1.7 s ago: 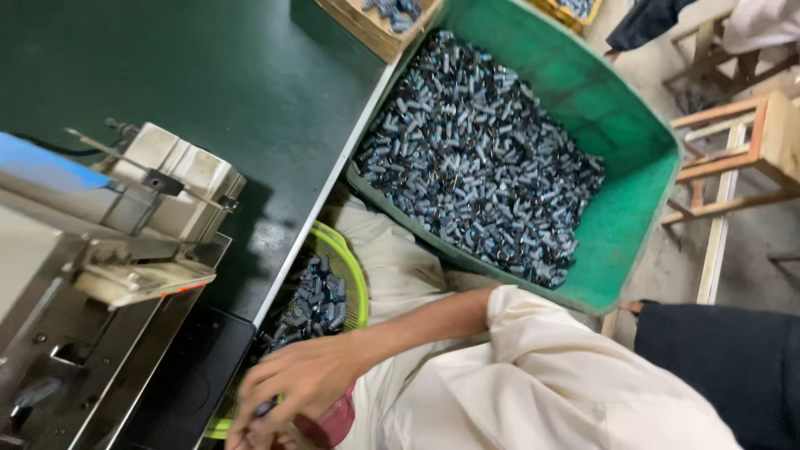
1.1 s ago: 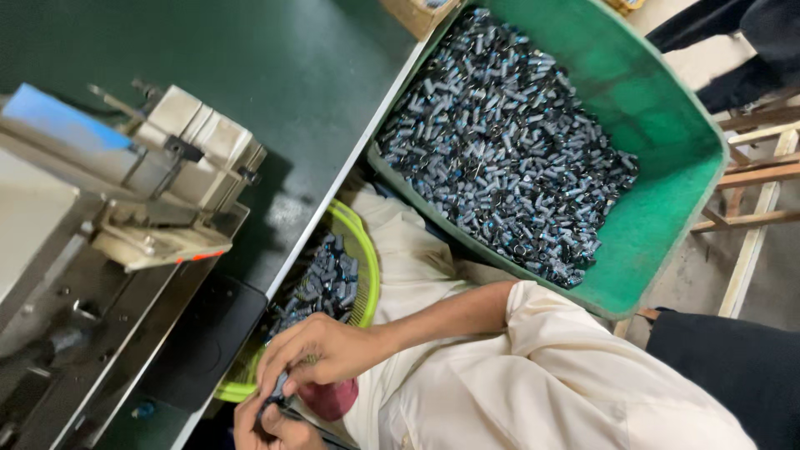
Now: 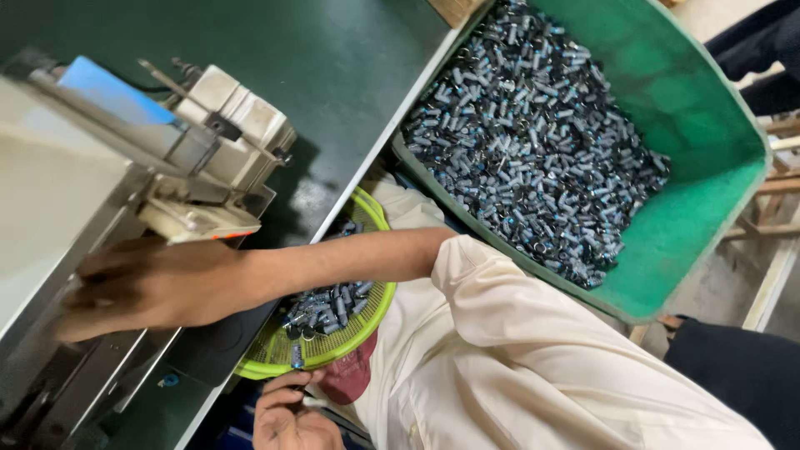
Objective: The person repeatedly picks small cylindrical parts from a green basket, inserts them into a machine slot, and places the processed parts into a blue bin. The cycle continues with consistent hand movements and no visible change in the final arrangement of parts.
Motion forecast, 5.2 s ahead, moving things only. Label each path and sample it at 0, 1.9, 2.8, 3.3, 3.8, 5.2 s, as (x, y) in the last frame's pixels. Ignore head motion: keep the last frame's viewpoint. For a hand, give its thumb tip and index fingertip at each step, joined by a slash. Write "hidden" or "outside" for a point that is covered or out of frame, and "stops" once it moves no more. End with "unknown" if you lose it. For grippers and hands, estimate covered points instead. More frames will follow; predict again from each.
grey cylindrical part with blue end: hidden hidden (359, 292) (330, 315) (337, 277) (333, 327)
left hand: (266, 412)/(296, 396) (327, 323)/(318, 315) (353, 313)/(336, 307) (325, 334)/(310, 333) (306, 373)/(295, 372) (313, 363)/(301, 363)
right hand: (115, 314)/(56, 329) (255, 242)/(246, 246) (375, 282)/(363, 281) (346, 295)/(337, 290) (335, 279)/(334, 257) (347, 311)/(348, 294)

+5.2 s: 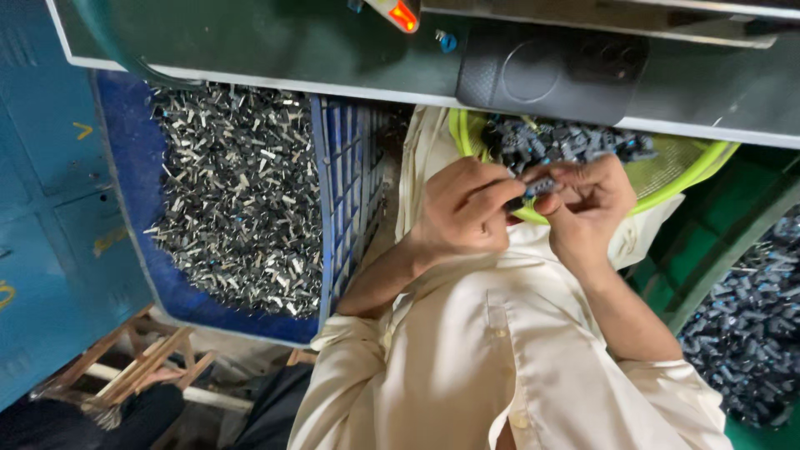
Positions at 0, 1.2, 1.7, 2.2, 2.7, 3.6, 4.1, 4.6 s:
left hand: (505, 191)/(517, 185) outside (620, 41)/outside outside (518, 192)/(534, 185) (574, 137)/(598, 122) (579, 221)/(588, 196) (567, 203)/(585, 194)
right hand: (542, 187)/(569, 181) (627, 52)/(625, 25) (560, 195)/(552, 179) (536, 198)/(534, 181) (585, 216)/(585, 198) (597, 189)/(600, 174) (602, 208)/(606, 208) (589, 206)/(596, 206)

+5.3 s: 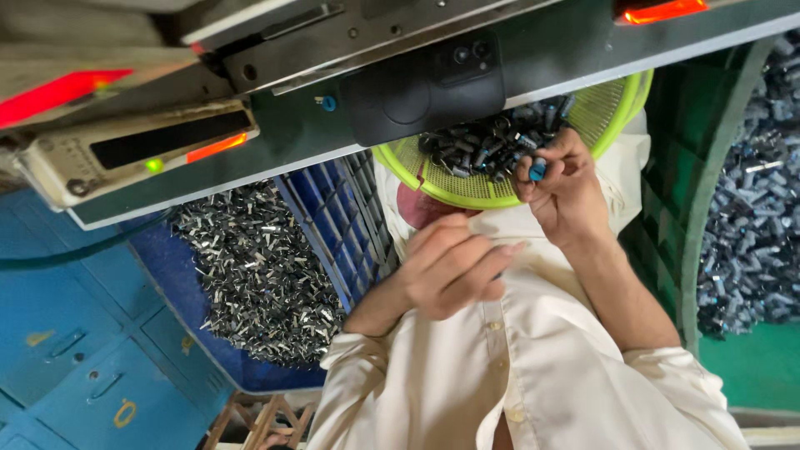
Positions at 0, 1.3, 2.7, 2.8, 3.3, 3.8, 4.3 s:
grey cylindrical part with blue end: hidden hidden hidden (525, 157) (514, 203) (521, 221) (435, 161)
left hand: (513, 252)/(512, 231) (478, 198)/(465, 195) (395, 201)/(396, 202) (311, 313)/(322, 318) (512, 211)/(500, 196) (497, 210)/(501, 217) (445, 200)/(438, 180)
right hand: (538, 163)/(551, 156) outside (497, 167)/(512, 161) (526, 162)/(540, 147) (518, 210)/(537, 182) (526, 209)/(540, 210) (439, 157)/(455, 147)

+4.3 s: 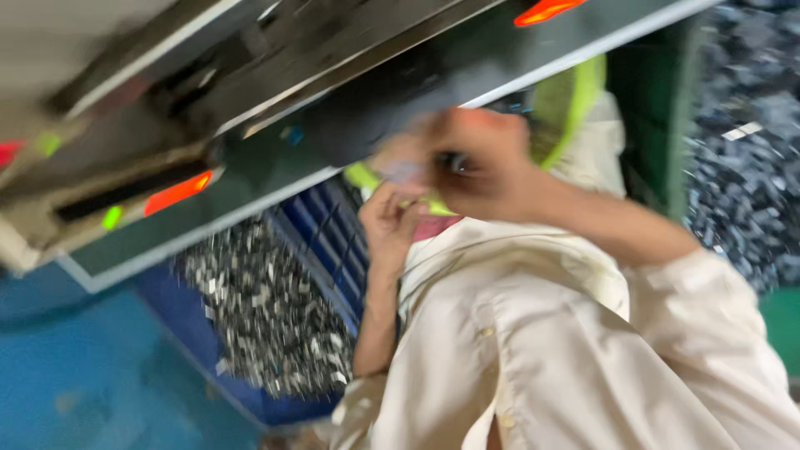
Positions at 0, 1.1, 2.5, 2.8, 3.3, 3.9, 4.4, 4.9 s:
grey cylindrical part with blue end: hidden hidden (449, 172) (448, 95) outside hidden hidden hidden
grey cylindrical part with blue end: hidden hidden hidden hidden hidden (449, 174) (418, 189) (391, 157)
left hand: (429, 209)/(419, 190) (389, 161)/(383, 147) (440, 186)/(433, 177) (423, 186)/(418, 175) (408, 152)/(409, 146) (444, 178)/(436, 164) (414, 202)/(405, 199) (352, 319)/(329, 303)
right hand: (407, 167)/(418, 155) (322, 183)/(315, 161) (459, 173)/(473, 157) (464, 85)/(451, 84) (385, 9)/(347, 22) (476, 177)/(453, 166) (425, 198)/(432, 175) (393, 160)/(404, 144)

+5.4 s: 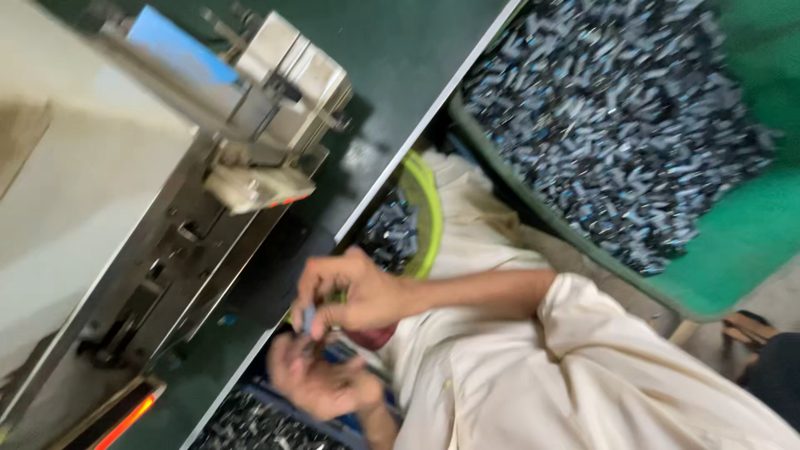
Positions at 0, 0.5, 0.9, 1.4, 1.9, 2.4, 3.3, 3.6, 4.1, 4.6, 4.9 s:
grey cylindrical part with blue end: (308, 320) (340, 351) hidden hidden hidden hidden hidden hidden hidden hidden hidden
black plug with metal pin: hidden hidden hidden hidden hidden (373, 278) (326, 323) (340, 313) (317, 371) hidden hidden
left hand: (344, 347)/(305, 348) (348, 350)/(336, 352) (322, 389)/(312, 368) (375, 271)/(344, 261) (352, 297)/(349, 280) (355, 287)/(342, 285) (320, 318)/(314, 317) (325, 322)/(319, 294) (334, 364)/(336, 356) (360, 346)/(348, 339) (379, 283)/(369, 278)
right hand: (311, 331)/(309, 309) (345, 352)/(346, 341) (326, 381)/(328, 380) (189, 245)/(158, 252) (255, 283)/(213, 278) (368, 303)/(351, 271) (355, 320)/(340, 287) (370, 306)/(356, 297) (414, 261)/(397, 259) (411, 242)/(397, 248) (395, 264)/(378, 264)

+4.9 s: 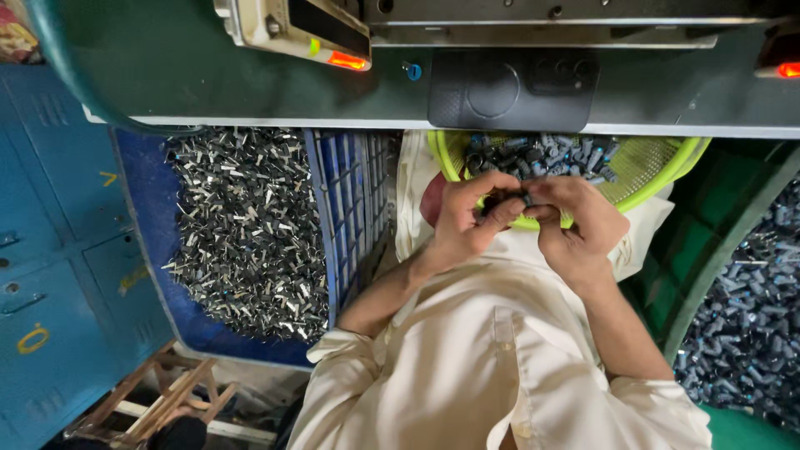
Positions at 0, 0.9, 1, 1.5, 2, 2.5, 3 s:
black plug with metal pin: (510, 198) (481, 223) hidden hidden hidden hidden hidden
grey cylindrical part with blue end: hidden hidden hidden (501, 188) (499, 187) (617, 99) hidden
black plug with metal pin: hidden hidden hidden (483, 182) (473, 198) (275, 229) hidden
left hand: (528, 202)/(522, 188) (465, 203)/(479, 209) (467, 202)/(475, 206) (493, 187)/(468, 163) (467, 200)/(466, 190) (310, 213)/(314, 184) (440, 197)/(460, 192)
right hand: (548, 202)/(550, 189) (604, 20)/(586, 2) (581, 92)/(567, 72) (502, 198)/(505, 173) (497, 194)/(521, 173) (625, 78)/(671, 76) (646, 79)/(617, 66)

